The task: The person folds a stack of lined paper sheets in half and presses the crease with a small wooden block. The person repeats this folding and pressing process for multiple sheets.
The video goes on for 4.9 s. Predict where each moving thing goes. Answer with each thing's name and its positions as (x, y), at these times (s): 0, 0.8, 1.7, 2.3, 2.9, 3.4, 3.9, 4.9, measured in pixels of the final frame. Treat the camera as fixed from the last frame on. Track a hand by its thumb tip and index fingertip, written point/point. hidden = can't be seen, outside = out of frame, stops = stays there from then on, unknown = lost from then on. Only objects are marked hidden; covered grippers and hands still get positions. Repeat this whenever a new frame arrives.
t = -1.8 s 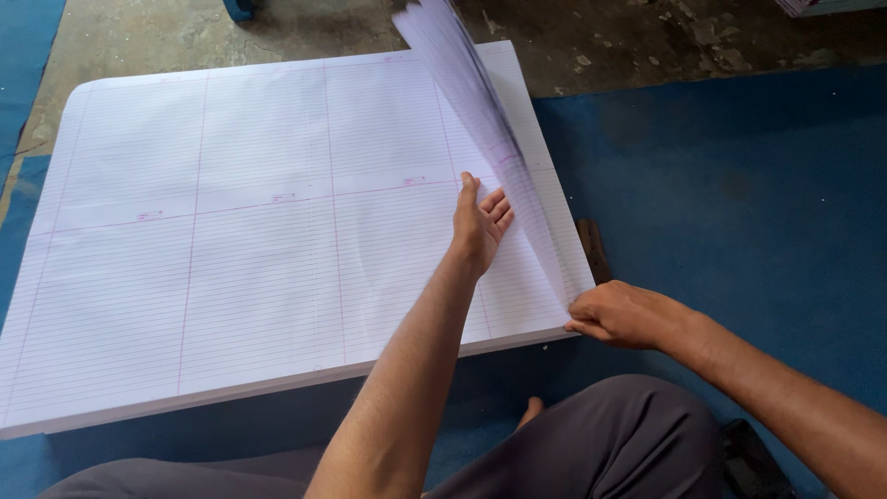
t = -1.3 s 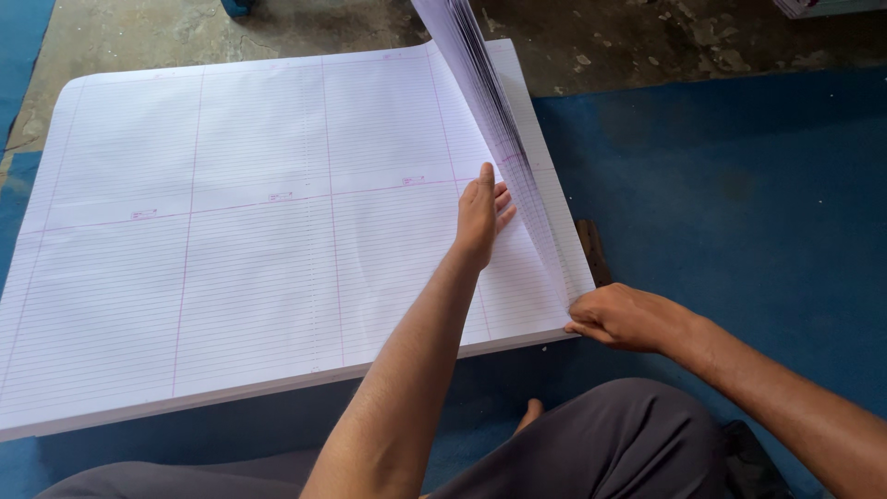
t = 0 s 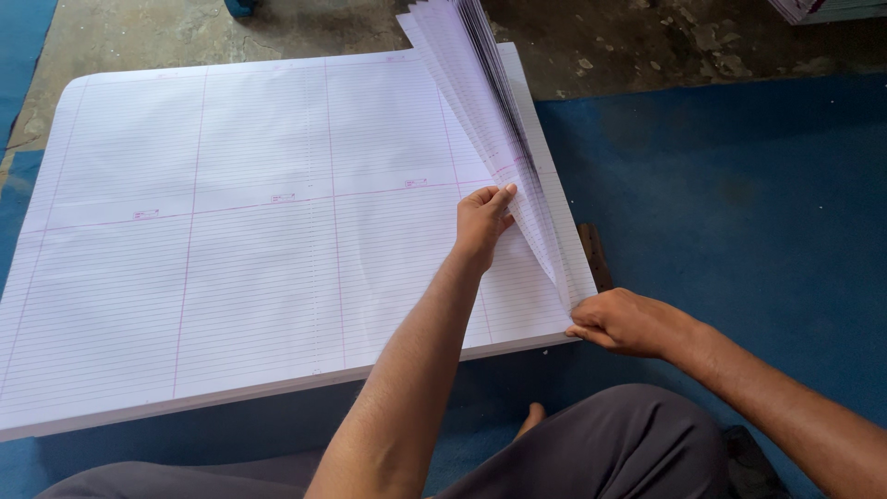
left hand: (512, 185)/(517, 193) (520, 201)/(518, 170) (524, 189)/(527, 197) (523, 187)/(526, 197) (522, 187)/(526, 199) (523, 189)/(524, 201) (511, 201)/(496, 169) (522, 189)/(525, 195)

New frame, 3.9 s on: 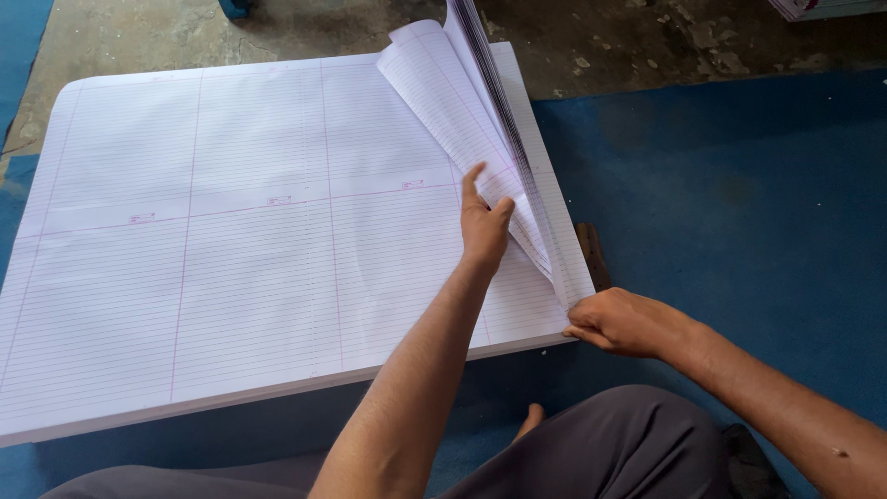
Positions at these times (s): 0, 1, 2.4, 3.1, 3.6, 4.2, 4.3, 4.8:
left hand: (507, 203)/(492, 171) (518, 190)/(522, 197) (515, 188)/(520, 195) (510, 193)/(514, 208) (499, 189)/(507, 202) (490, 182)/(491, 177) (483, 182)/(467, 170) (540, 210)/(534, 199)
right hand: (564, 333)/(595, 340) (564, 335)/(592, 340) (563, 334)/(592, 341) (567, 334)/(594, 340) (556, 291)/(600, 293) (548, 196)/(544, 211) (554, 189)/(549, 199) (569, 203)/(559, 216)

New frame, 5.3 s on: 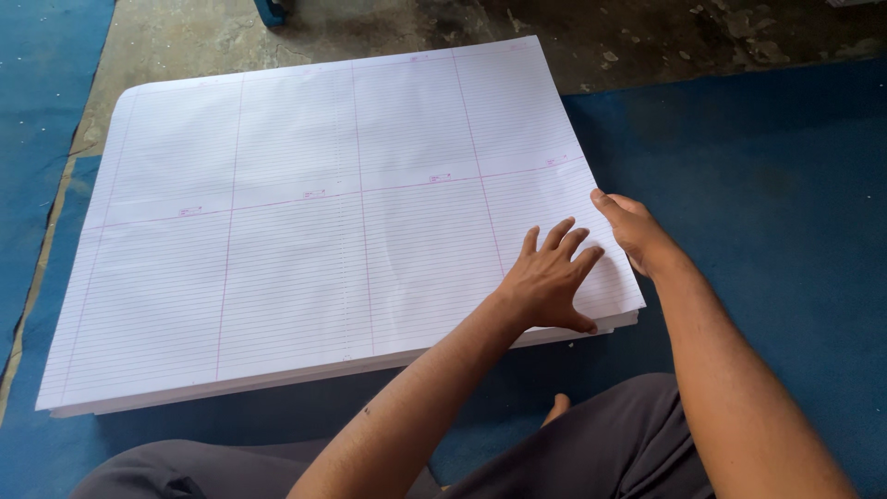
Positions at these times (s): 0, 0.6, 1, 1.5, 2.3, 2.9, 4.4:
left hand: (590, 338)/(597, 248) (626, 321)/(606, 312) (531, 315)/(558, 326) (393, 338)/(417, 330) (124, 353)/(142, 346) (21, 346)/(49, 346) (78, 263)/(77, 272)
right hand: (595, 192)/(592, 200) (595, 208)/(585, 212) (600, 208)/(591, 209) (600, 215)/(594, 213) (601, 216)/(593, 218) (598, 214)/(595, 216) (591, 176)/(596, 183)

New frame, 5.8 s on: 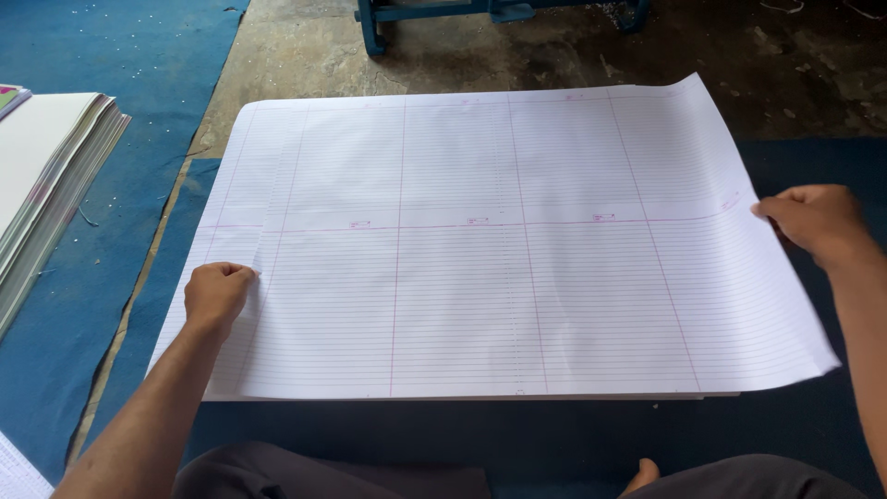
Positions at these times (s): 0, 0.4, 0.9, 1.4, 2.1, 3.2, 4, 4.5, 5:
bunch of lined paper sheets: (520, 233) (501, 236) (467, 234) (463, 235) (457, 236) (449, 237) (388, 243) stops
left hand: (254, 275)/(251, 281) (251, 274)/(250, 278) (257, 278)/(246, 270) (282, 263)/(288, 252) (336, 248)/(320, 250) (348, 242)/(335, 236) (271, 244)/(262, 247) (269, 242)/(264, 246) (267, 248)/(236, 233)
right hand: (760, 213)/(768, 224) (672, 206)/(684, 214) (557, 218)/(570, 225) (471, 237)/(483, 247) (381, 248)/(387, 256) (402, 238)/(406, 240) (464, 217)/(490, 181) (465, 219)/(491, 182) (472, 211)/(491, 179)

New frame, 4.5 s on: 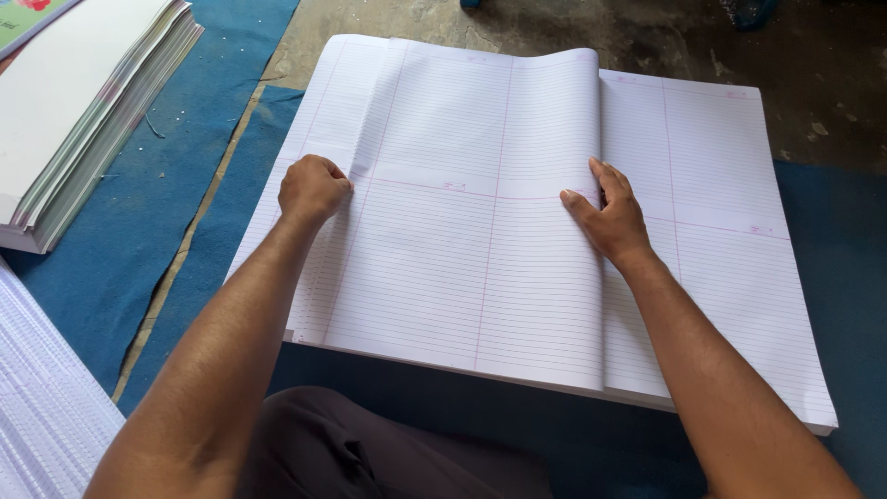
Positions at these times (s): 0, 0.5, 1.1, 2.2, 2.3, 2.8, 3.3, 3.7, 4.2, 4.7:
left hand: (351, 185)/(344, 188) (350, 190)/(321, 169) (344, 188)/(318, 171) (419, 205)/(399, 184) (454, 213)/(439, 185) (518, 262)/(504, 198) (511, 262)/(507, 202) stops
right hand: (563, 194)/(593, 161) (575, 187)/(595, 158) (573, 192)/(592, 162) (562, 207)/(564, 182) (562, 206)/(563, 180) (562, 201)/(564, 180) (652, 190)/(654, 183) (783, 243)/(778, 248) (801, 322)/(809, 319) (795, 339)/(803, 335)

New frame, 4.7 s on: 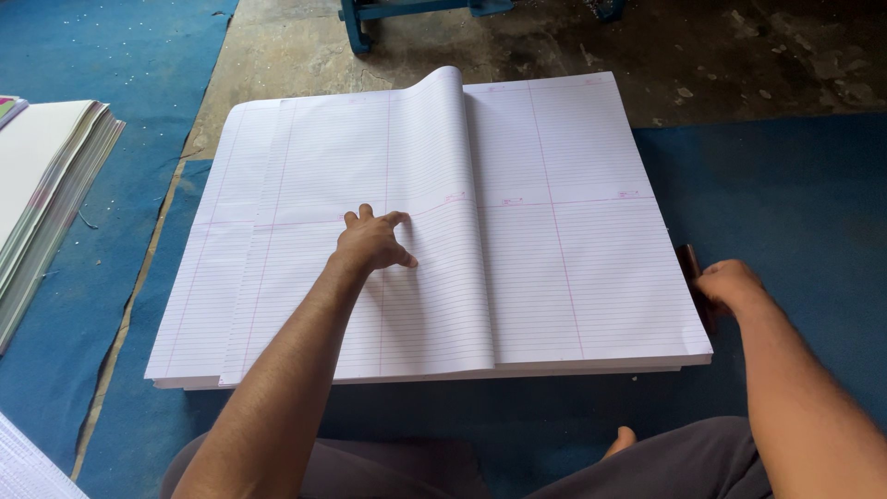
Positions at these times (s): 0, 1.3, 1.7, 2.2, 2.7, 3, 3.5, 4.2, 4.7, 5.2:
small wooden block: (694, 280) (461, 262) (466, 275) (467, 270) (470, 223) (471, 202) (466, 170) (462, 129) (462, 103) (462, 85)
right hand: (694, 282)/(703, 277) (479, 275)/(458, 242) (487, 290)/(467, 261) (488, 283)/(472, 255) (488, 234)/(477, 206) (489, 214)/(482, 185) (482, 185)/(479, 158) (479, 146)/(478, 121) (476, 118)/(475, 96) (478, 100)/(478, 83)

